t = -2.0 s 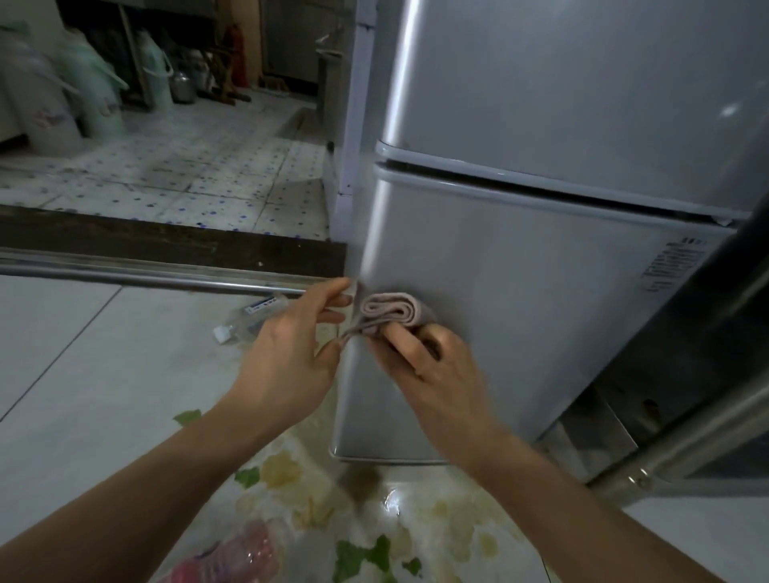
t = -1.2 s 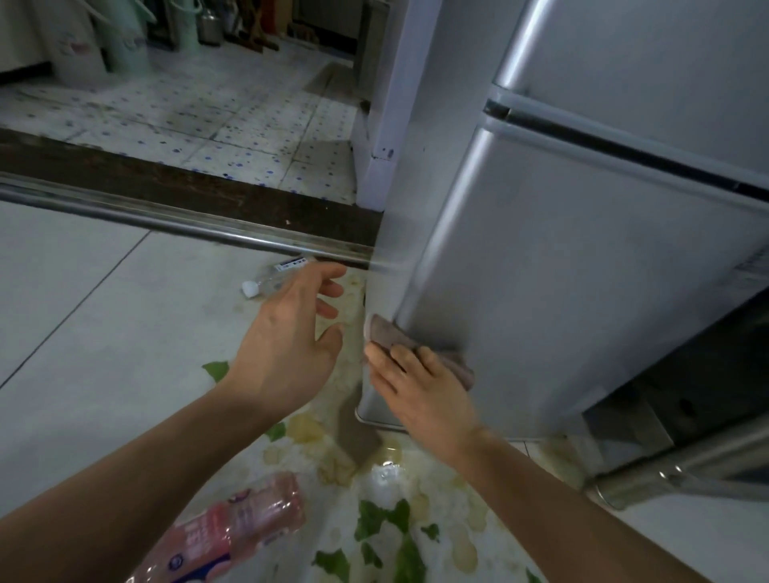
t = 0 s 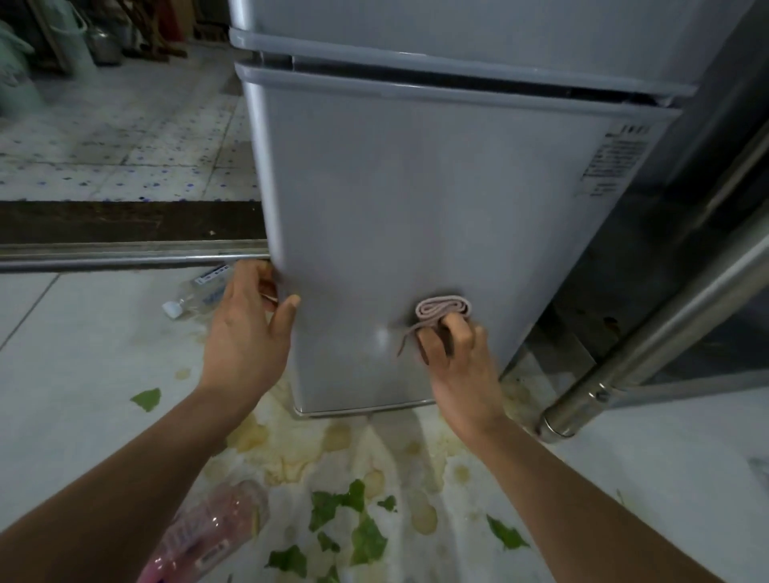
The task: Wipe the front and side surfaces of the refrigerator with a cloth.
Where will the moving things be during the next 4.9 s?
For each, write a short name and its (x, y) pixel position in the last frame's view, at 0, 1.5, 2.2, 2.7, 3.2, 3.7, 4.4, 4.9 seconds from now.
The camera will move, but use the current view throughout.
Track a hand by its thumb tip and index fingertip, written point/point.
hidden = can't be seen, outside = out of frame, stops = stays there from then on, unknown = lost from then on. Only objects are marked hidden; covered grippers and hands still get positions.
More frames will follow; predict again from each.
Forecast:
folded pinkish-brown cloth: (441, 316) (552, 282) (454, 288) (357, 347) (299, 340) (301, 360) (315, 351) (420, 362)
left hand: (295, 293)/(279, 280) (291, 308)/(276, 278) (292, 328)/(288, 320) (282, 328)/(286, 319) (220, 375)/(234, 354) (213, 402)/(225, 375) (256, 381)/(267, 352) (300, 357)/(288, 351)
right hand: (437, 348)/(426, 326) (530, 301)/(583, 263) (444, 302)/(459, 277) (356, 376)/(353, 367) (313, 359)/(294, 350) (298, 384)/(277, 373) (324, 365)/(316, 364) (429, 371)/(414, 364)

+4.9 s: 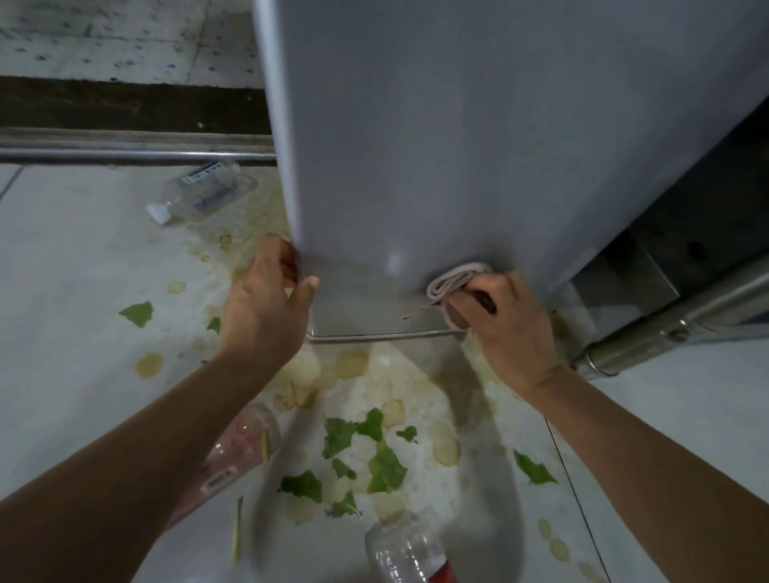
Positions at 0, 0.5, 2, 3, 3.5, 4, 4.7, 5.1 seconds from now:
folded pinkish-brown cloth: (459, 286) (488, 285) (525, 317) (399, 336) (413, 335) (319, 342) (297, 293) (252, 185)
left hand: (312, 272)/(297, 264) (310, 276)/(294, 263) (314, 274)/(303, 266) (309, 278)/(297, 264) (308, 287)/(300, 287) (278, 286)/(296, 274) (190, 268)/(207, 248) (75, 173)/(87, 140)
right hand: (469, 297)/(451, 288) (466, 304)/(491, 283) (521, 318)/(561, 296) (390, 340)/(434, 314) (407, 340)/(442, 329) (322, 335)/(372, 324) (298, 287)/(350, 302) (282, 160)/(323, 172)

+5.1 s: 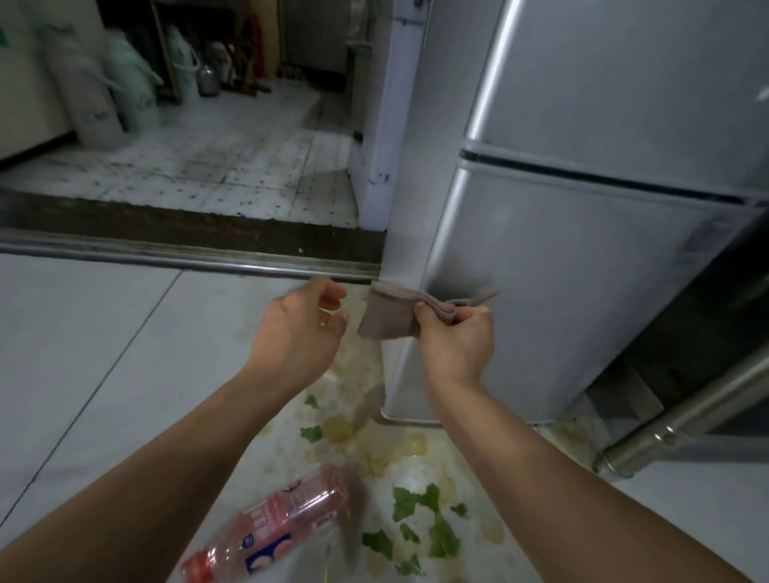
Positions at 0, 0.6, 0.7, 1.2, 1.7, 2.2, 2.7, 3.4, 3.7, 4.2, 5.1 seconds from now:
folded pinkish-brown cloth: (402, 313) (441, 301) (452, 279) hidden hidden hidden outside outside outside outside outside
left hand: (342, 306)/(344, 291) (354, 252)/(356, 232) (355, 231)/(356, 210) unknown
right hand: (421, 302)/(442, 309) (439, 288)/(459, 247) (445, 263)/(466, 220) unknown

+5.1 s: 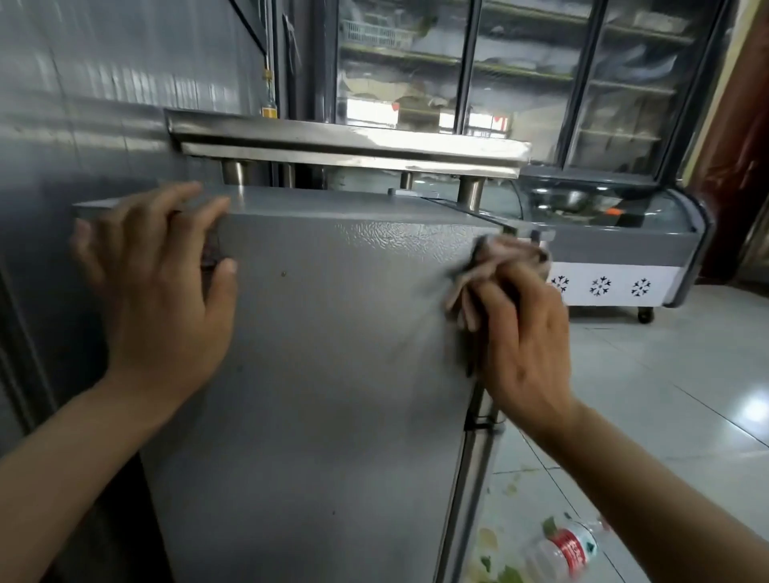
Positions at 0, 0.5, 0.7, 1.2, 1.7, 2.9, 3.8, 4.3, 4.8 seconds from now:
folded pinkish-brown cloth: (499, 274) (378, 348) (368, 228) (293, 225) (206, 258) (212, 355) (380, 391) (480, 318) (448, 458)
left hand: (230, 260)/(218, 205) (200, 275)/(197, 202) (138, 264)/(123, 195) (131, 268)/(126, 199) (106, 326)/(71, 207) (94, 446)/(64, 373) (182, 417)/(138, 394) (211, 444)/(136, 413) (201, 499)/(158, 475)
right hand: (485, 304)/(482, 267) (394, 384)/(361, 352) (359, 265)/(357, 205) (282, 270)/(264, 215) (232, 310)/(173, 259) (254, 400)/(193, 373) (377, 440)/(358, 399) (475, 354)/(484, 301) (441, 508)/(435, 467)

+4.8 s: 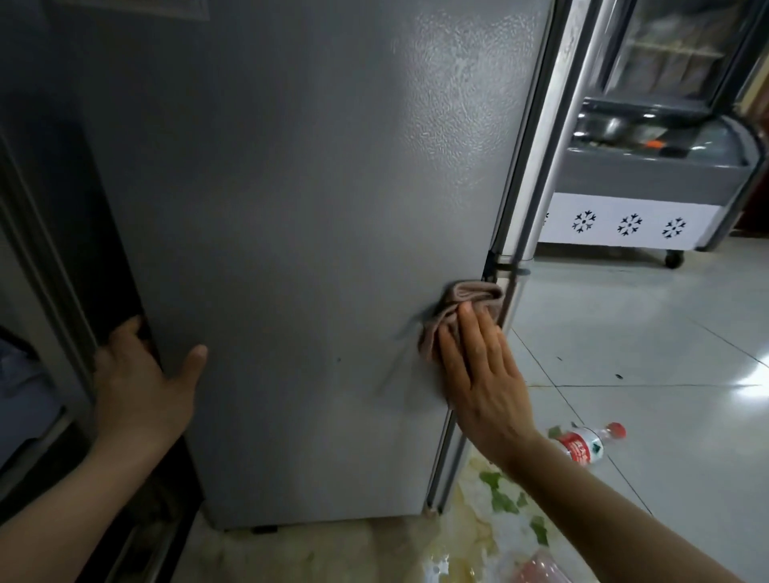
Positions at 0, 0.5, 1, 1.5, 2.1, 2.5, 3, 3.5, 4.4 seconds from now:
folded pinkish-brown cloth: (463, 315) (345, 368) (272, 306) (235, 270) (151, 264) (190, 399) (267, 420) (367, 345) (440, 408)
left hand: (203, 344)/(158, 320) (210, 346)/(171, 326) (207, 349)/(171, 325) (180, 412)/(169, 353) (141, 447)/(128, 390) (135, 471)/(127, 414) (211, 442)/(176, 376) (233, 442)/(173, 378) (234, 442)/(168, 386)
right hand: (452, 368)/(448, 318) (373, 409)/(326, 383) (287, 360)/(248, 324) (244, 321)/(206, 288) (170, 319)/(134, 291) (227, 437)/(193, 428) (312, 449)/(259, 442) (375, 390)/(343, 364) (449, 460)/(425, 423)

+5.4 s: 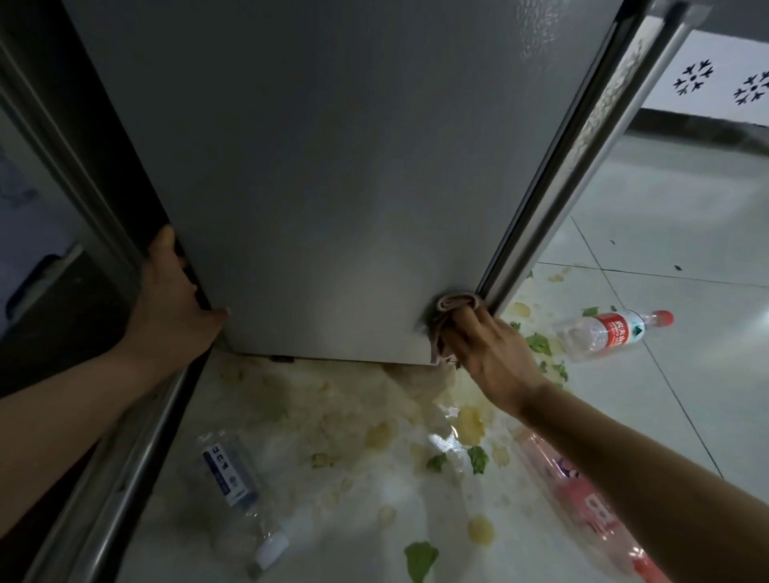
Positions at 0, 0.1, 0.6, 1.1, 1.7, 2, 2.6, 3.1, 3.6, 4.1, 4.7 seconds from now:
folded pinkish-brown cloth: (453, 317) (466, 284) (354, 312) (306, 321) (246, 310) (204, 271) (227, 333) (329, 357) (291, 348) (354, 335) (420, 350)
left hand: (244, 300)/(185, 220) (242, 298)/(191, 213) (240, 316)/(188, 243) (234, 323)/(185, 247) (213, 344)/(199, 273) (207, 353)/(201, 295) (183, 371)/(176, 324) (237, 367)/(217, 309) (238, 374)/(215, 310) (246, 376)/(244, 321) (282, 386)/(322, 335)
right hand: (460, 340)/(447, 331) (466, 301)/(452, 296) (374, 333)/(354, 319) (345, 349)/(306, 333) (280, 321)/(250, 311) (236, 304)/(207, 285) (262, 353)/(226, 341) (367, 367)/(324, 358) (322, 361)/(286, 358) (379, 354)/(355, 344) (455, 368)/(425, 356)

